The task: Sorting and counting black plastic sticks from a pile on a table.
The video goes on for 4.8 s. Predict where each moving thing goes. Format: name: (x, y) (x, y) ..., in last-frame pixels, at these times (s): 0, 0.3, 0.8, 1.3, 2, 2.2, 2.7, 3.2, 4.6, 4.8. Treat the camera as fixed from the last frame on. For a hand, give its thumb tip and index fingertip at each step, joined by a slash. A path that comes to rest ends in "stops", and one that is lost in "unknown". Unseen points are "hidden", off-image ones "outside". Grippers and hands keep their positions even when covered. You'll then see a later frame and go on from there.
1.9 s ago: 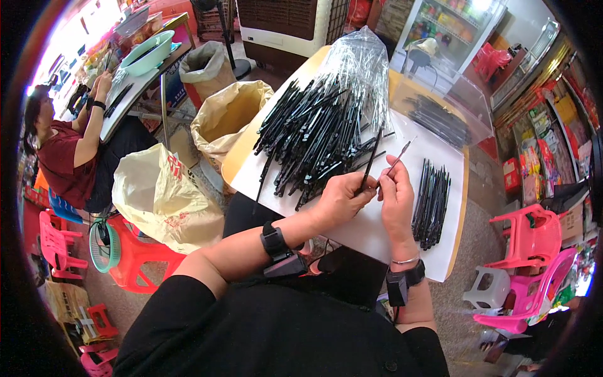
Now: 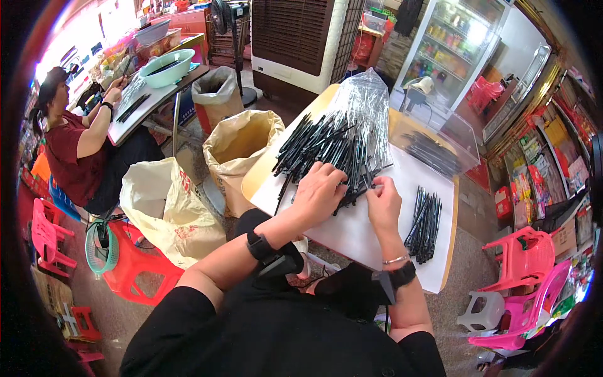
black hinged stick: hidden hidden hidden (371, 175) (386, 194) (380, 193) (383, 196) (383, 200) (382, 208) (382, 212)
thin metal wire: hidden hidden hidden hidden hidden hidden (384, 170) (399, 189) (424, 212) (421, 210)
left hand: (343, 187)/(342, 179) (354, 192)/(350, 180) (326, 186)/(327, 175) (341, 205)/(346, 201) (377, 205)/(377, 202) (372, 207)/(371, 202) stops
right hand: (370, 190)/(376, 182) (370, 203)/(370, 194) (369, 185)/(372, 188) (364, 187)/(359, 184) (400, 182)/(394, 187) (407, 164)/(407, 165) (391, 163)/(390, 169) (399, 209)/(400, 212) (442, 219)/(439, 221) (444, 216)/(442, 217)

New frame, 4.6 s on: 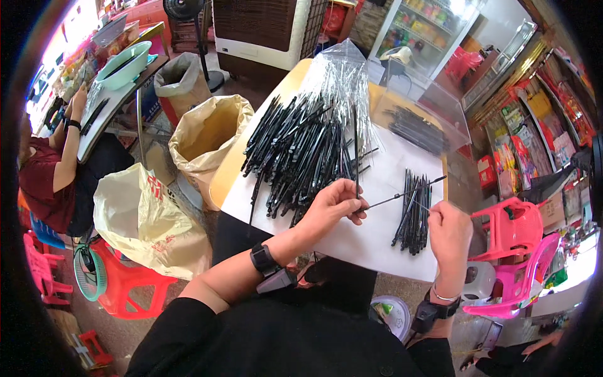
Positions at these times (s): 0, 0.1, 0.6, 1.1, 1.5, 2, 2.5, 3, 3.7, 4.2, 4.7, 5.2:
black hinged stick: (371, 202) (371, 206) (375, 210) (373, 208) (375, 209) (373, 209) (378, 211) (379, 211) (377, 209) (378, 214) stops
thin metal wire: (417, 203) (414, 202) (415, 185) (405, 185) (383, 186) (381, 189) (383, 192) (384, 194) (383, 196) stops
left hand: (359, 202)/(359, 195) (357, 200)/(358, 193) (359, 201)/(360, 193) (359, 203)/(361, 193) (362, 207)/(367, 196) (362, 208)/(367, 195) (365, 214)/(368, 203) (368, 218)/(370, 208) (365, 211)/(368, 196) (366, 214)/(369, 199) (365, 213)/(367, 197) (367, 220)/(370, 204)
right hand: (437, 211)/(434, 212) (440, 209)/(437, 209) (409, 182)/(405, 179) (397, 187)/(395, 184) (388, 184)/(383, 180) (387, 186)/(382, 182) (382, 188)/(378, 187) stops

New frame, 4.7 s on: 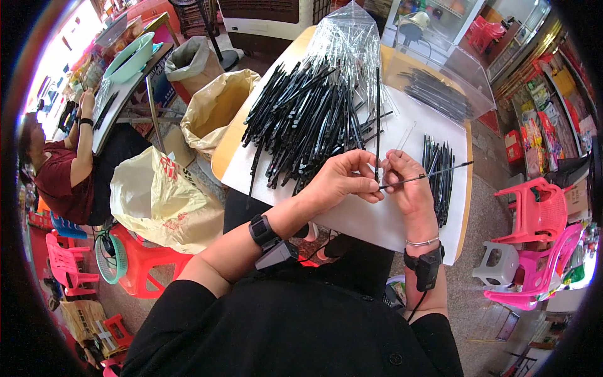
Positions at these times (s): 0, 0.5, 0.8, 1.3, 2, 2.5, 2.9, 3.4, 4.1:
black hinged stick: (388, 184) (390, 189) (376, 187) (377, 179) (380, 172) (379, 162) (378, 166) (378, 164) (383, 167)
thin metal wire: (395, 166) (396, 168) (411, 146) (405, 144) (396, 151) (403, 143) (399, 148) (405, 150) hidden
left hand: (375, 183)/(377, 165) (376, 191)/(381, 172) (370, 171)/(364, 171) (374, 175)/(373, 176) (376, 177)/(373, 177) (375, 173)/(366, 167) (374, 175)/(362, 169) (372, 172)/(373, 167) (375, 181)/(377, 168)
right hand: (393, 154)/(389, 154) (392, 154)/(388, 155) (398, 153)/(394, 152) (386, 170)/(385, 164) (391, 160)/(386, 158) (386, 159)/(382, 159) (388, 160)/(383, 160) (386, 161)/(381, 157) (393, 150)/(389, 136)

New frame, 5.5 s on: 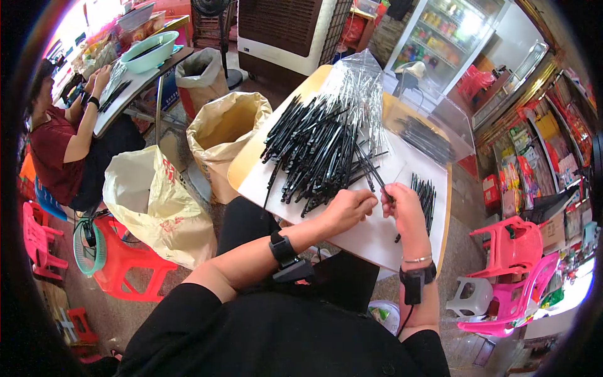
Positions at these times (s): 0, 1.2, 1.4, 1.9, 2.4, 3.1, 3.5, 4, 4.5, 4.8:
black hinged stick: (374, 175) (391, 179) (387, 170) (385, 169) (387, 168) (388, 179) (387, 181) (389, 189) stops
thin metal wire: (398, 174) (398, 174) (398, 174) (396, 178) (413, 186) (409, 185) (403, 186) stops
right hand: (389, 187)/(384, 192) (384, 196)/(383, 199) (394, 194)/(391, 192) (390, 195)/(388, 193) (425, 180)/(424, 179) (406, 186)/(404, 183) (403, 186)/(400, 182) (404, 187)/(401, 183) (401, 189)/(398, 184) (400, 189)/(396, 184)

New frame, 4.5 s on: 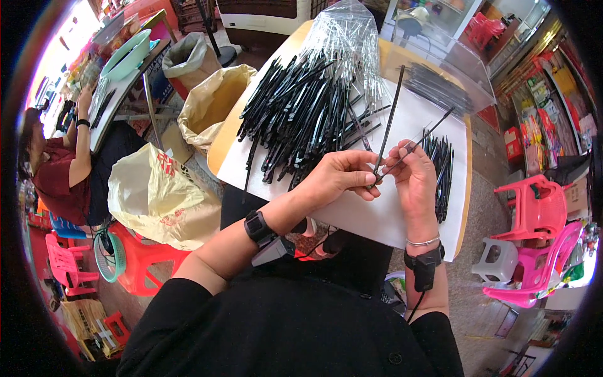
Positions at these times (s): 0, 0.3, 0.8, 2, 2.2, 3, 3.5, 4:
black hinged stick: (392, 155) (393, 156) (381, 162) (376, 172) (378, 166) (376, 169) (381, 153) (433, 172)
left hand: (372, 174)/(379, 162) (373, 176)/(380, 164) (373, 171)/(366, 174) (378, 170)/(376, 171) (382, 171)/(380, 171) (375, 175)/(377, 168) (377, 188)/(377, 171) (385, 192)/(387, 179)
right hand: (406, 151)/(402, 144) (405, 151)/(400, 145) (402, 157)/(398, 146) (392, 157)/(389, 156) (396, 155)/(388, 154) (388, 156)/(385, 159) (380, 162)/(384, 158) (435, 165)/(442, 169)

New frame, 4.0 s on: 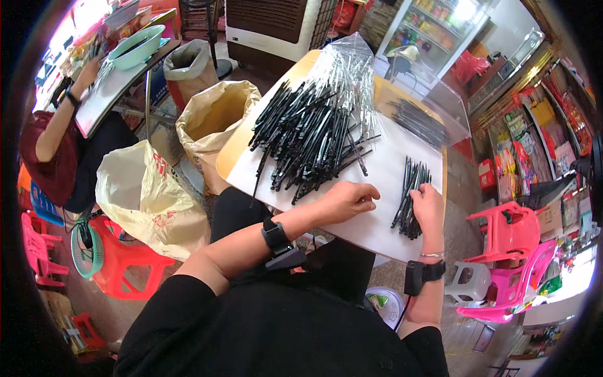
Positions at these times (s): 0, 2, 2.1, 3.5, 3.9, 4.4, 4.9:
black hinged stick: (357, 155) (364, 143) (364, 143) (365, 141) (371, 151) (380, 163) (379, 169)
thin metal wire: hidden (375, 158) (374, 158) (380, 174) (407, 177) (411, 167) (398, 169)
left hand: (373, 206)/(375, 197) (360, 179)/(357, 172) (360, 179)/(357, 173) (359, 178)/(356, 174) (360, 181)/(359, 180) (365, 189)/(367, 185) (364, 189)/(366, 184)
right hand: (415, 187)/(420, 191) (377, 167)/(377, 174) (378, 169)/(378, 177) (385, 191)/(383, 191) (412, 182)/(407, 178) (406, 169)/(402, 166) (390, 171)/(385, 171)

